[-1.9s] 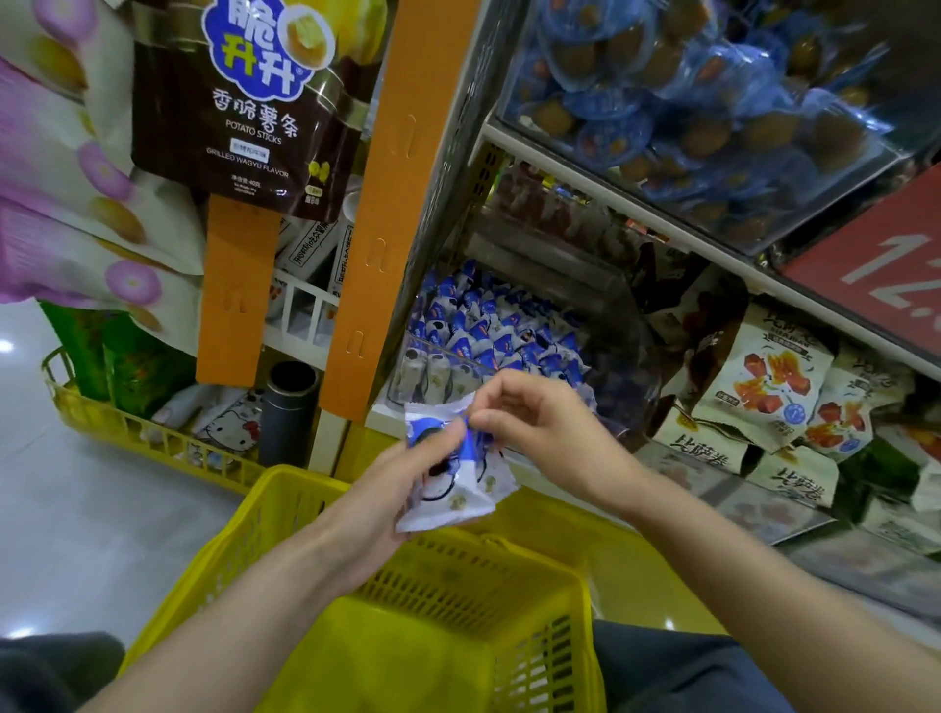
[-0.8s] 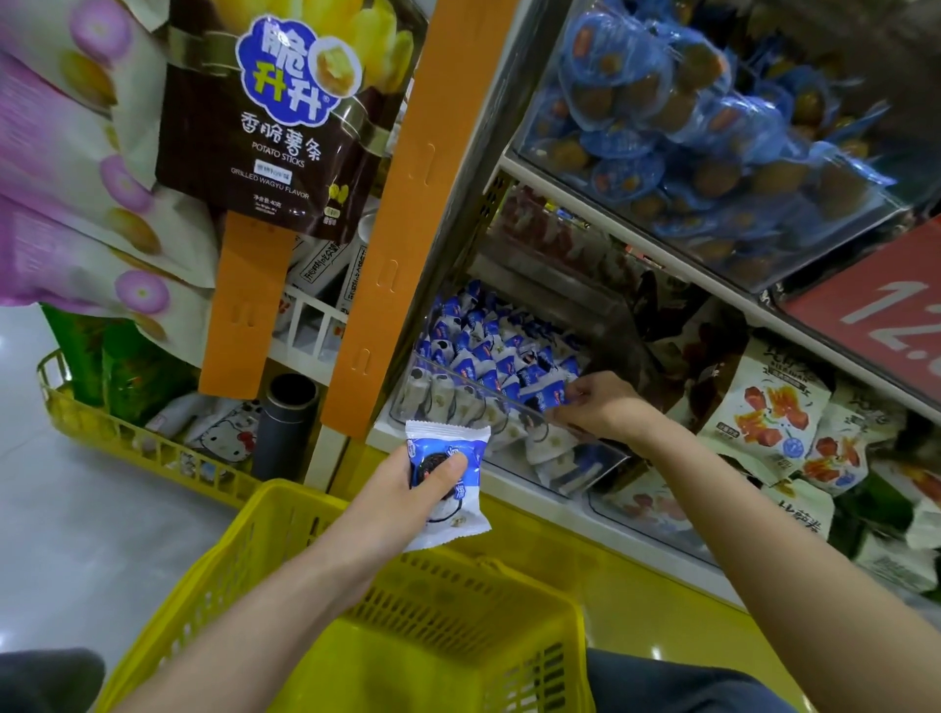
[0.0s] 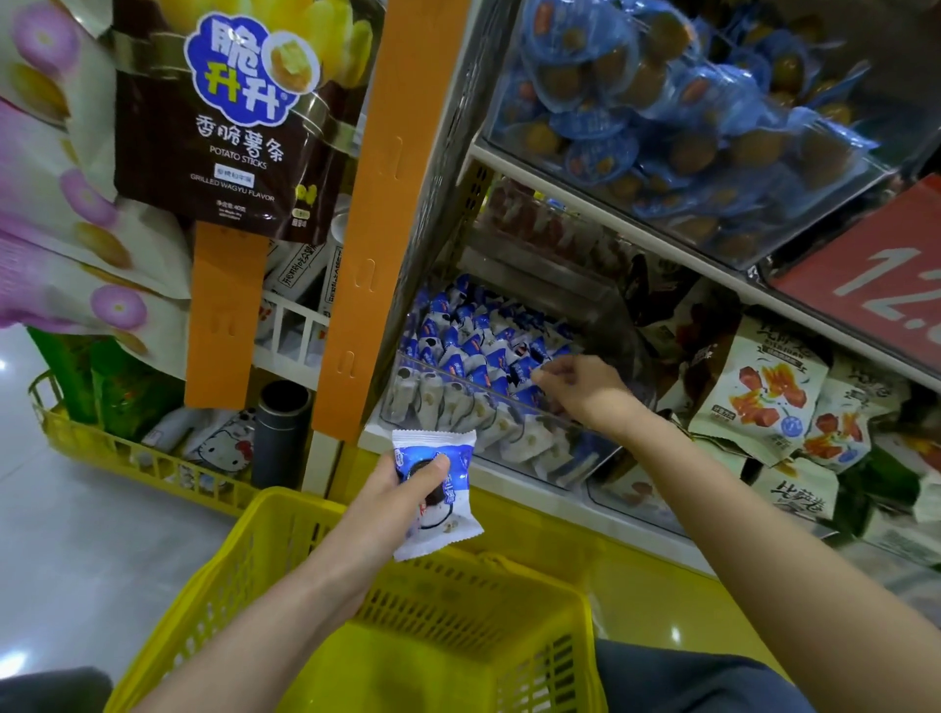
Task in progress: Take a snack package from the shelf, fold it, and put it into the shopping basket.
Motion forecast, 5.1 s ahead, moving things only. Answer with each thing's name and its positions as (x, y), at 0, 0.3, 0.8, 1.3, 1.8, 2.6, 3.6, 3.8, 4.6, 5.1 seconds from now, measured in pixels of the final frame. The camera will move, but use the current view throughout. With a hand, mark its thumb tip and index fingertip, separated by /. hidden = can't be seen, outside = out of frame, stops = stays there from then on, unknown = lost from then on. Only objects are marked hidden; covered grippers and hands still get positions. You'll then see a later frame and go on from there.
blue and white cookie packet: (435, 491) (446, 501) (439, 546) (459, 507) (438, 523) (449, 557) (456, 485) (457, 498) (446, 522) (442, 526)
blue and white cookie packet: (535, 407) (534, 429) stops
left hand: (446, 454)/(453, 444) (455, 480)/(464, 468) (447, 497)/(448, 506) (465, 515)/(450, 495) (423, 479)/(435, 481) (440, 489)/(439, 513) (429, 477)/(455, 480) (438, 492)/(434, 474) (434, 496)/(430, 483) (435, 497)/(421, 503)
right hand: (529, 369)/(536, 372) (477, 448)/(470, 442) (453, 505)/(453, 515) (482, 482)/(477, 487) (436, 543)/(441, 503) (453, 502)/(451, 510) (484, 476)/(480, 456) (472, 487)/(454, 475) (432, 524)/(453, 499) (421, 540)/(442, 504)

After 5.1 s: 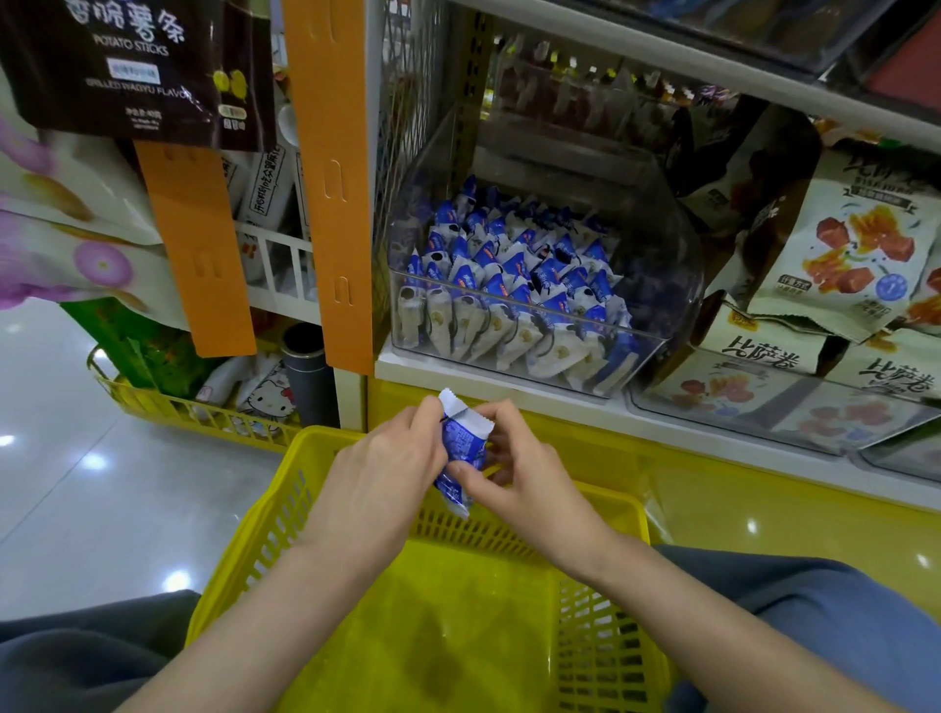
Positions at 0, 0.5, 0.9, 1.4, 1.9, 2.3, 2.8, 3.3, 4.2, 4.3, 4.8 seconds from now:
blue and white cookie packet: (460, 448) (438, 425) (440, 408) (432, 393) (440, 383) (439, 392) (477, 381) (504, 388) (587, 313) (579, 314) (577, 323)
blue and white cookie packet: hidden hidden hidden hidden hidden (583, 259) (448, 416) (462, 420) (447, 403) (445, 402) (453, 413)
left hand: (449, 419)/(436, 426) (450, 407)/(447, 381) (415, 380)/(442, 367) (454, 391)/(460, 377) (466, 381)/(471, 365) (459, 367)/(469, 373) (476, 397)/(499, 378) (494, 410)/(510, 384) (467, 377)/(473, 365) (465, 378)/(469, 365) (475, 387)/(483, 380)
right hand: (441, 463)/(456, 425) (446, 451)/(464, 395) (460, 443)/(463, 415) (529, 384)/(520, 348) (598, 300)/(586, 301) (619, 205)/(609, 212) (476, 354)/(465, 332) (503, 381)/(501, 367) (576, 320)/(587, 321) (571, 317)/(583, 318) (557, 298)/(580, 310)

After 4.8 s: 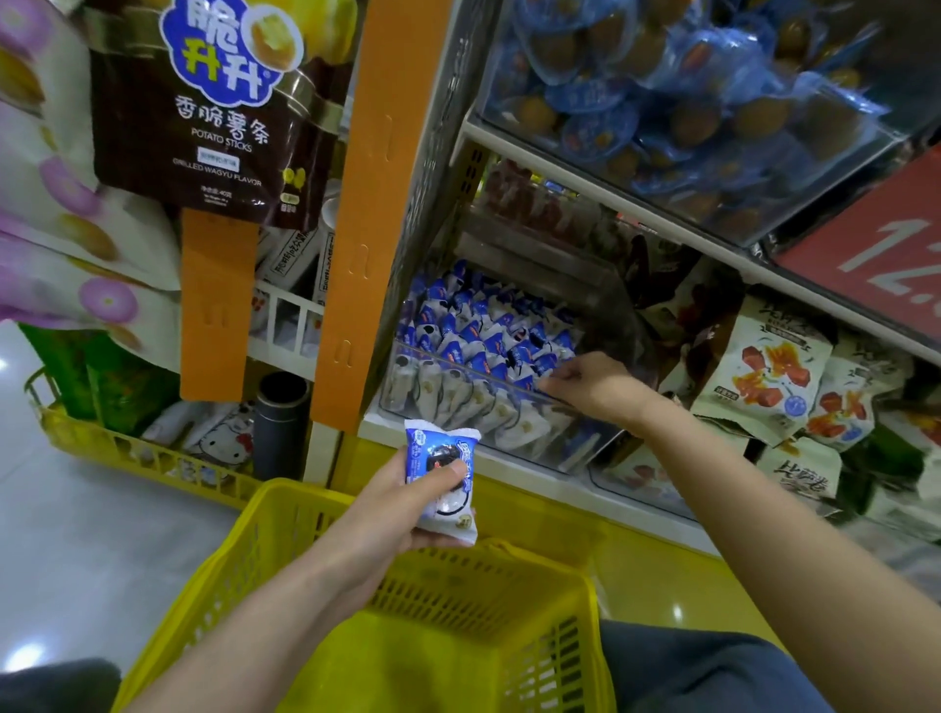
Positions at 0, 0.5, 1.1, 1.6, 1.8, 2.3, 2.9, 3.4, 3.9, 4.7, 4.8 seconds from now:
blue and white cookie packet: (443, 479) (451, 500) (445, 539) (443, 488) (461, 478) (443, 525) (452, 550) (446, 480) (456, 494) (441, 516) (434, 511)
left hand: (466, 457)/(472, 450) (469, 498)/(468, 460) (453, 482)/(459, 507) (440, 466)/(425, 447) (432, 461)/(439, 458) (443, 492)/(445, 503) (450, 499)/(454, 509) (435, 470)/(451, 479) (446, 491)/(437, 452) (425, 484)/(437, 485) (412, 477)/(435, 483)
right hand: (534, 379)/(551, 391) (457, 473)/(458, 461) (453, 498)/(459, 503) (455, 507)/(449, 479) (469, 488)/(458, 472) (447, 498)/(447, 476) (454, 505)/(461, 506) (450, 522)/(452, 521) (465, 486)/(446, 485) (426, 518)/(435, 473) (425, 526)/(436, 467)

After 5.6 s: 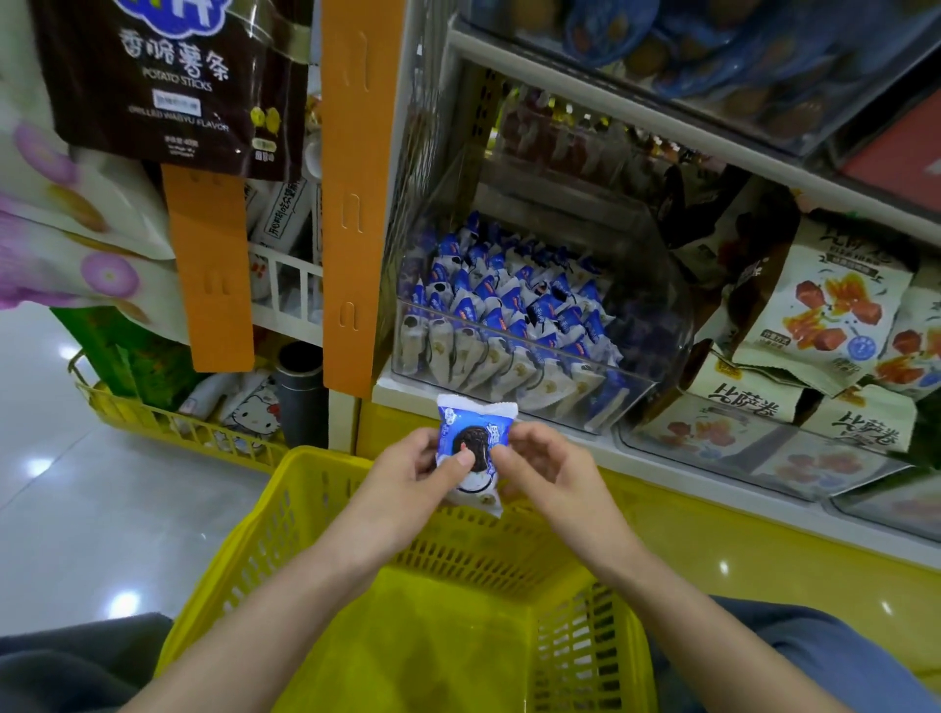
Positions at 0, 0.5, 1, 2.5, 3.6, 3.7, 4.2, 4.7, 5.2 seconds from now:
blue and white cookie packet: (473, 451) (468, 386) (456, 378) (624, 293) (601, 346) (598, 344) (613, 347) (612, 357) (601, 365)
blue and white cookie packet: hidden hidden hidden (455, 406) (454, 404) (455, 405) (458, 349) (463, 371) (452, 371)
left hand: (471, 447)/(479, 432) (462, 381)/(462, 372) (446, 366)/(444, 362) (461, 393)/(461, 376) (464, 388)/(458, 367) (463, 389)/(457, 370) (460, 337)/(467, 321) (472, 362)/(474, 346) (462, 357)/(462, 340)
right hand: (487, 453)/(486, 440) (591, 310)/(582, 302) (612, 304)/(611, 314) (620, 274)/(639, 260) (579, 316)/(592, 328) (573, 314)/(583, 334) (601, 323)/(609, 326) (579, 347)/(592, 344) (571, 336)/(588, 338)

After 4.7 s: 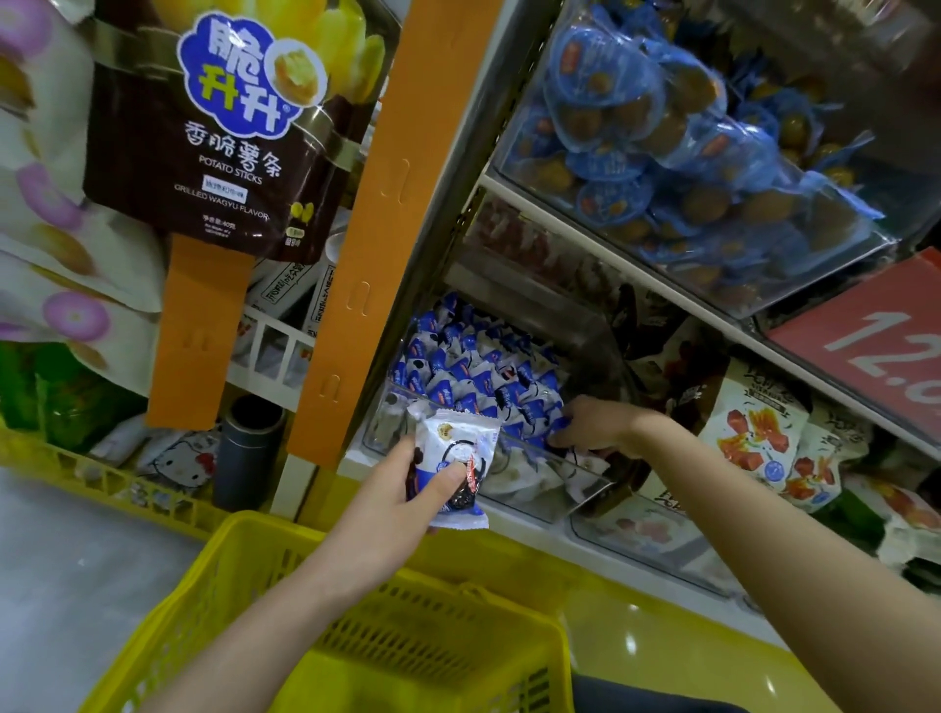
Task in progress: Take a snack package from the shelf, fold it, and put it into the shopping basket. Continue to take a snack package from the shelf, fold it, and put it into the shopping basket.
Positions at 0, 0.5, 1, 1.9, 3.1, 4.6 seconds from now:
blue and white cookie packet: (570, 448) (560, 455) (555, 481) stops
blue and white cookie packet: (451, 465) (441, 464) (457, 498) (487, 604) outside hidden
left hand: (461, 456)/(464, 440) (453, 451)/(454, 434) (461, 481)/(463, 464) (477, 614)/(474, 590) outside (431, 440)/(448, 393)
right hand: (543, 437)/(554, 434) (537, 426)/(551, 429) (546, 392)/(538, 400) (499, 566)/(495, 567) (572, 685)/(569, 653) (410, 342)/(425, 353)

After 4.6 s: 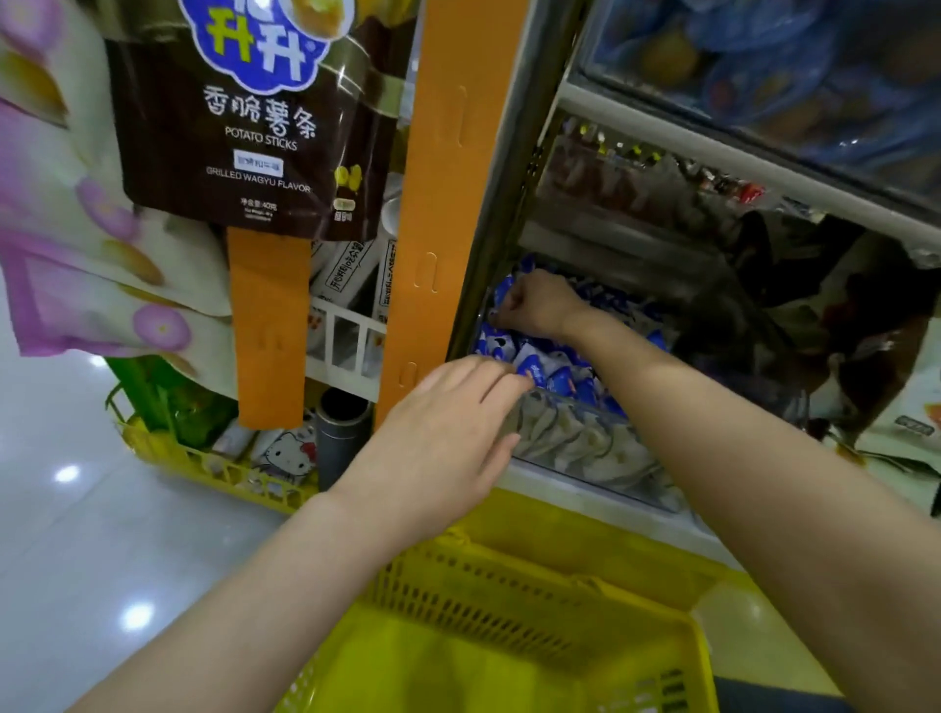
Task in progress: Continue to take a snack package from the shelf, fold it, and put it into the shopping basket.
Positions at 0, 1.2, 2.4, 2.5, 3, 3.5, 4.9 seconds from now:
blue and white cookie packet: hidden (561, 585) (518, 559) (520, 569) (529, 599) (542, 605) (534, 597)
left hand: (525, 429)/(539, 372) (563, 586)/(563, 557) (491, 527)/(494, 540) (498, 525)/(503, 546) (504, 544)/(509, 568) (559, 628)/(545, 541) (532, 563)/(554, 549)
right hand: (488, 315)/(506, 326) (569, 534)/(554, 536) (539, 601)/(540, 578) (529, 602)/(534, 544) (533, 578)/(530, 582) (537, 597)/(538, 569) (529, 608)/(537, 554)

